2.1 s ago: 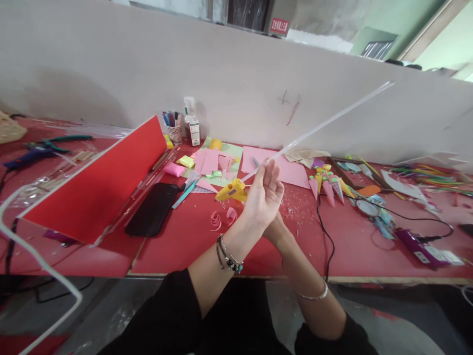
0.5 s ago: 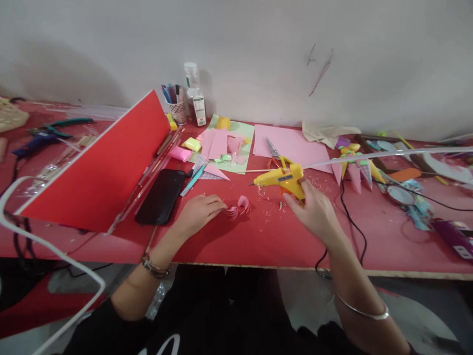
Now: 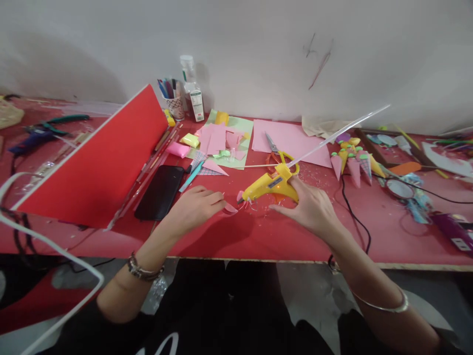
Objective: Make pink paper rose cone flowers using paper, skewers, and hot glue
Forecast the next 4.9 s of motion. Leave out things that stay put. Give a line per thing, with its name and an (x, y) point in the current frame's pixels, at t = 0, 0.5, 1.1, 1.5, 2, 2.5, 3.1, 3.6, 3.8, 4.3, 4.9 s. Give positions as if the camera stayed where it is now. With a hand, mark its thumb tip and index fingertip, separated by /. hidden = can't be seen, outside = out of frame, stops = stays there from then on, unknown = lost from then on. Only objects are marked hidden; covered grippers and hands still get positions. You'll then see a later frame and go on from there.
yellow hot glue gun: (272, 183) (269, 186) (270, 184) (269, 184) (268, 183) (266, 183) (263, 182) (259, 183) (258, 183) (294, 170) (343, 184)
right hand: (270, 203)/(282, 186) (278, 200)/(281, 190) (281, 198)/(283, 191) (282, 199)/(283, 191) (282, 198)/(281, 189) (279, 197)/(280, 189) (278, 196)/(276, 187) (275, 196)/(272, 185) (275, 195)/(272, 186) (293, 187)/(301, 173) (340, 196)/(344, 190)

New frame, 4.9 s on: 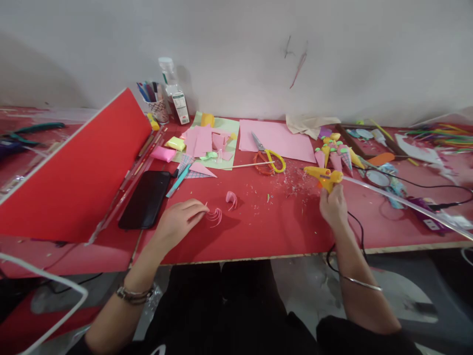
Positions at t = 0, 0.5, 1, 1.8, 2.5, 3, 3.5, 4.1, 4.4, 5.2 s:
curled pink paper petals: (214, 216) (213, 214) (214, 218) (222, 214) (224, 209) (223, 205) stops
left hand: (202, 209)/(207, 213) (201, 208)/(206, 212) (204, 210)/(208, 215) (213, 208)/(216, 212) (215, 203)/(218, 207) (217, 198)/(218, 203) (218, 195)/(221, 199) (222, 212)/(216, 207) (222, 208)/(218, 208) (220, 207)/(221, 207)
right hand: (324, 190)/(328, 183) (319, 185)/(320, 179) (315, 187)/(326, 179) (241, 202)/(242, 195) (236, 204)/(235, 201) (238, 196)/(230, 191) (240, 196)/(224, 192) (235, 198)/(226, 193) (232, 202)/(229, 200) (231, 202)/(228, 203)

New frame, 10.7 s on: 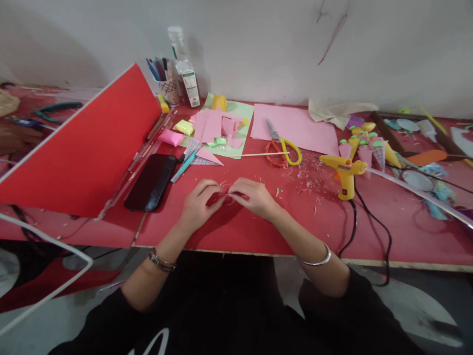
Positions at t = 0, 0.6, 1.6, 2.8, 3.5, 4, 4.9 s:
curled pink paper petals: (226, 195) (223, 193) (232, 176) (240, 168) (239, 164) (237, 169) (240, 164)
curled pink paper petals: (227, 194) (224, 192) (235, 175) (242, 168) (241, 163) (239, 168) (242, 163)
left hand: (223, 196)/(223, 194) (235, 210)/(227, 177) (228, 184)/(224, 155) (243, 181)/(245, 152) (244, 174)/(246, 162) (241, 176)/(243, 160) (235, 169)/(236, 150)
right hand: (231, 194)/(228, 199) (229, 196)/(227, 201) (247, 175)/(245, 178) (235, 180)/(235, 159) (238, 172)/(237, 158) (235, 178)/(232, 160) (245, 170)/(240, 159)

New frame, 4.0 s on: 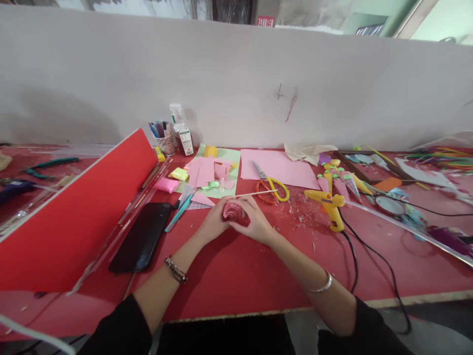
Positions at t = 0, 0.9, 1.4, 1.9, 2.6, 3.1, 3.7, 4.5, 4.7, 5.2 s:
left hand: (237, 219)/(237, 202) (230, 212)/(230, 194) (228, 210)/(228, 195) (235, 214)/(232, 201) (234, 212)/(231, 206) (231, 209)/(232, 197) (234, 214)/(234, 196) (238, 219)/(236, 197) (237, 217)/(233, 196) (232, 211)/(232, 199)
right hand: (231, 222)/(227, 204) (240, 212)/(234, 201) (239, 209)/(236, 203) (237, 212)/(234, 206) (238, 210)/(233, 210) (237, 214)/(234, 201) (236, 216)/(237, 205) (236, 217)/(235, 208) (236, 217)/(236, 209) (236, 217)/(236, 202)

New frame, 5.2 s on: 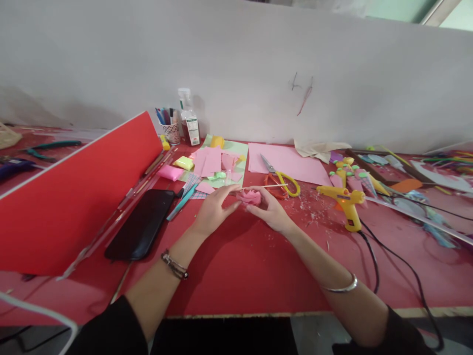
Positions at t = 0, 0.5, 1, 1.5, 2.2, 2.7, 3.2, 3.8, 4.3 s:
curled pink paper petals: (249, 197) (251, 202) (248, 206) (246, 208) (248, 204) (246, 204) stops
curled pink paper petals: (251, 196) (253, 201) (249, 205) (248, 207) stops
left hand: (241, 201)/(242, 188) (243, 205)/(247, 196) (243, 214)/(249, 195) (245, 216)/(248, 194) (244, 210)/(246, 195) (238, 208)/(247, 197) stops
right hand: (245, 208)/(246, 192) (243, 211)/(242, 191) (248, 214)/(241, 196) (244, 217)/(238, 200) (246, 214)/(241, 190) (246, 211)/(241, 196) (243, 216)/(239, 195) (245, 215)/(240, 208) (244, 212)/(239, 202)

